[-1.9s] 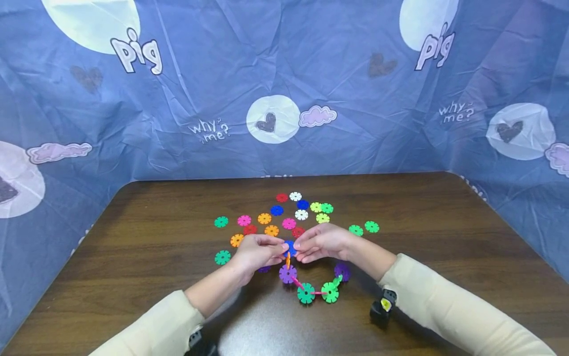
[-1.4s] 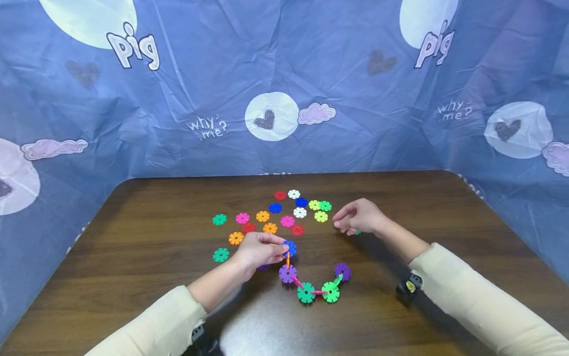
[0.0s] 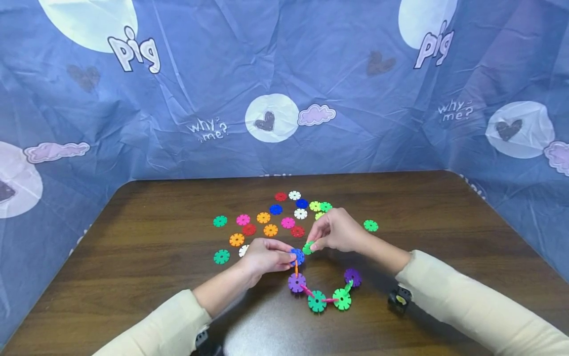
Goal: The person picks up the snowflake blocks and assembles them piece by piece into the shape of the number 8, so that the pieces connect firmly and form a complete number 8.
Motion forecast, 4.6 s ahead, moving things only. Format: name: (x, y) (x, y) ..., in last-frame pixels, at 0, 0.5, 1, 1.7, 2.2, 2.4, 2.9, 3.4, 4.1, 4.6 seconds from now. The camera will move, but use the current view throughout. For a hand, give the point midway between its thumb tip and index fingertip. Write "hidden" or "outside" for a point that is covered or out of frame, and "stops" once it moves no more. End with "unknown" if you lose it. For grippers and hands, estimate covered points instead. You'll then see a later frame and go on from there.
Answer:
multicolored snowflake block chain: (321, 288) (319, 290) (327, 284) (323, 283) (325, 284) (325, 284) (325, 285) (324, 288) (331, 273) (330, 275)
green snowflake block: (309, 248) (303, 249) (302, 248) (301, 251) (303, 250) (304, 250) (304, 251) (305, 253) (304, 252) (302, 258)
yellow snowflake block: (319, 216) (319, 216) (320, 217) (321, 218) (325, 227) (322, 235) (315, 241) (314, 245) (305, 239) (302, 244)
right hand: (305, 243) (302, 245) (299, 241) (317, 215) (321, 225) (318, 231) (310, 236) (308, 239) (302, 232) (300, 235)

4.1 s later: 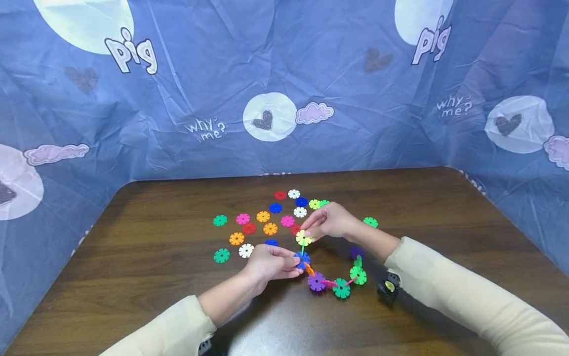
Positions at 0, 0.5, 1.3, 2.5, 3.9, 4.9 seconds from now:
multicolored snowflake block chain: (331, 271) (330, 273) (324, 274) (324, 274) (327, 282) (327, 282)
green snowflake block: (303, 250) (300, 256) (297, 260) (297, 261) (301, 271) (300, 272)
yellow snowflake block: (304, 237) (301, 242) (297, 246) (298, 247) (302, 258) (299, 259)
green snowflake block: (370, 222) (370, 222) (370, 222) (314, 238) (308, 250) (306, 250)
left hand: (296, 255) (294, 241) (293, 242) (294, 242) (298, 251) (297, 251)
right hand: (301, 231) (299, 234) (341, 213) (312, 234) (308, 231) (322, 206)

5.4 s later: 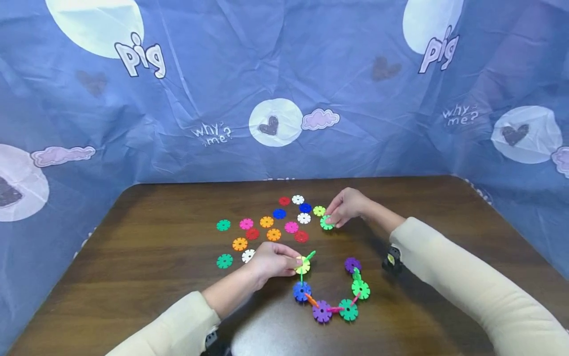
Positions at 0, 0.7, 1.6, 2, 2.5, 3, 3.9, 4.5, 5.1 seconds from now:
green snowflake block: (301, 279) (303, 280) (300, 282) (309, 279) (306, 290) (304, 291) stops
yellow snowflake block: (302, 265) (303, 265) (301, 268) (306, 266) (300, 276) (298, 278) stops
green snowflake block: (310, 256) (311, 256) (308, 259) (311, 256) (304, 265) (301, 267) stops
green snowflake block: (326, 222) (322, 247) (319, 252) (316, 246) (309, 254) (306, 256) stops
yellow snowflake block: (319, 211) (319, 211) (319, 211) (319, 211) (319, 211) (319, 211) (326, 216) (318, 250) (314, 251)
right hand: (322, 217) (317, 242) (312, 247) (311, 241) (308, 245) (316, 212) (322, 216) (316, 245) (312, 247)

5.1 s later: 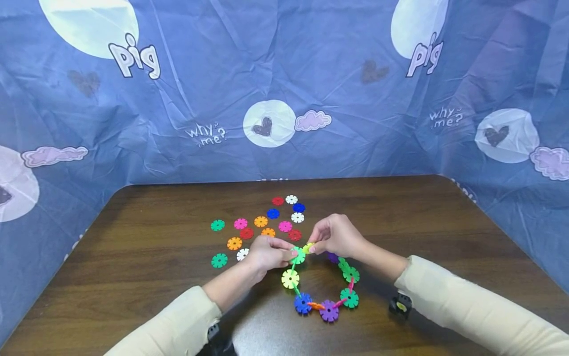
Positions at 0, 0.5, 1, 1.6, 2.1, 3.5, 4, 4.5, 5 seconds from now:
multicolored snowflake block chain: (320, 283) (322, 283) (320, 283) (319, 285) (319, 285) (319, 287) (316, 290) (306, 294) (307, 292)
green snowflake block: (297, 292) (299, 292) (297, 292) (296, 294) (296, 294) (295, 297) (291, 301) (281, 301) (280, 300)
yellow snowflake block: (291, 279) (292, 280) (290, 279) (289, 282) (289, 282) (288, 285) (285, 288) (274, 288) (275, 286)
green snowflake block: (293, 267) (294, 267) (292, 268) (292, 269) (292, 269) (291, 272) (287, 275) (279, 276) (279, 274)
green snowflake block: (298, 255) (298, 256) (297, 256) (296, 257) (296, 258) (295, 260) (293, 262) (285, 264) (284, 263)
yellow snowflake block: (308, 248) (306, 248) (306, 247) (305, 248) (305, 248) (305, 252) (302, 255) (295, 257) (295, 256)
left hand: (295, 248) (294, 249) (294, 249) (293, 251) (293, 251) (293, 253) (289, 257) (281, 258) (282, 256)
right hand: (306, 245) (303, 247) (301, 247) (300, 248) (300, 249) (307, 242) (299, 229) (291, 234) (302, 237)

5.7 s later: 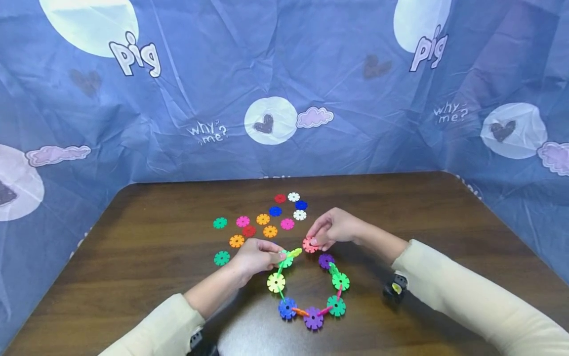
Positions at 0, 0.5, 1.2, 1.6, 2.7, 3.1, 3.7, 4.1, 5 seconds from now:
green snowflake block: (282, 296) (284, 296) (299, 305) (298, 308) (298, 309) (296, 307) (296, 306) (298, 309) (301, 309)
yellow snowflake block: (276, 282) (278, 283) (288, 294) (288, 298) (286, 300) (284, 298) (284, 298) (286, 300) (289, 300)
green snowflake block: (280, 270) (282, 271) (288, 281) (286, 285) stops
green snowflake block: (285, 258) (287, 259) (288, 267) (284, 271) stops
yellow snowflake block: (296, 252) (297, 253) (296, 257) (292, 259) (289, 261) stops
red snowflake block: (310, 244) (308, 248) (303, 249) (299, 252) (297, 253) stops
white snowflake block: (300, 215) (300, 215) (300, 215) (300, 215) (303, 220) (311, 222) (306, 243) (302, 247) (303, 247)
left hand: (283, 252) (285, 252) (289, 247) (297, 246) (292, 246) stops
right hand: (307, 238) (306, 243) (300, 242) (302, 235) (302, 221) (307, 224) (301, 243) (297, 248) (308, 244)

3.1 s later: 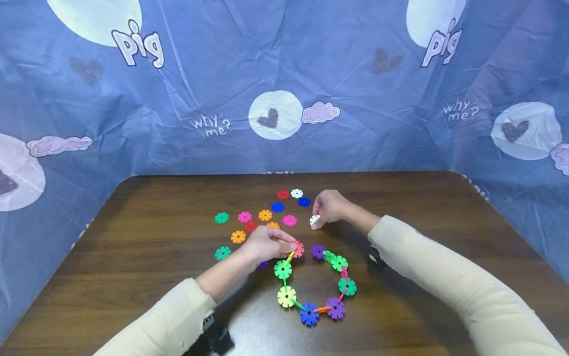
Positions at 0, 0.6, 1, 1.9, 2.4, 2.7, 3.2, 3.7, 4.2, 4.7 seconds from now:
multicolored snowflake block chain: (315, 283) (314, 281) (316, 283) (316, 282) (313, 285) (314, 285) (314, 287) (323, 271) (336, 235) (342, 245)
green snowflake block: (298, 306) (298, 305) (299, 307) (303, 307) (295, 310) (297, 311) (297, 312) (318, 299) (353, 258) (359, 271)
yellow snowflake block: (286, 296) (286, 296) (288, 298) (290, 298) (284, 300) (285, 301) (286, 303) (304, 295) (341, 264) (349, 276)
green snowflake block: (284, 283) (284, 283) (285, 285) (287, 285) (281, 287) (282, 287) (283, 288) (298, 284) (329, 260) (338, 271)
green snowflake block: (283, 269) (282, 269) (283, 271) (283, 271) (279, 273) (280, 274) (282, 274) (291, 270) (317, 255) (327, 266)
yellow snowflake block: (290, 257) (288, 257) (290, 258) (290, 258) (286, 260) (287, 261) (289, 263) (295, 255) (311, 242) (321, 253)
red snowflake block: (297, 249) (296, 249) (297, 251) (297, 250) (294, 252) (294, 254) (297, 256) (300, 247) (307, 233) (314, 244)
white snowflake block: (315, 220) (310, 242) (305, 245) (306, 245) (303, 247) (304, 249) (308, 252) (308, 240) (308, 220) (318, 231)
left hand: (294, 244) (292, 243) (292, 245) (293, 244) (290, 246) (291, 248) (294, 249) (294, 242) (299, 229) (308, 239)
right hand: (310, 222) (304, 241) (300, 246) (311, 242) (317, 245) (317, 243) (315, 246) (313, 221) (311, 227) (314, 236)

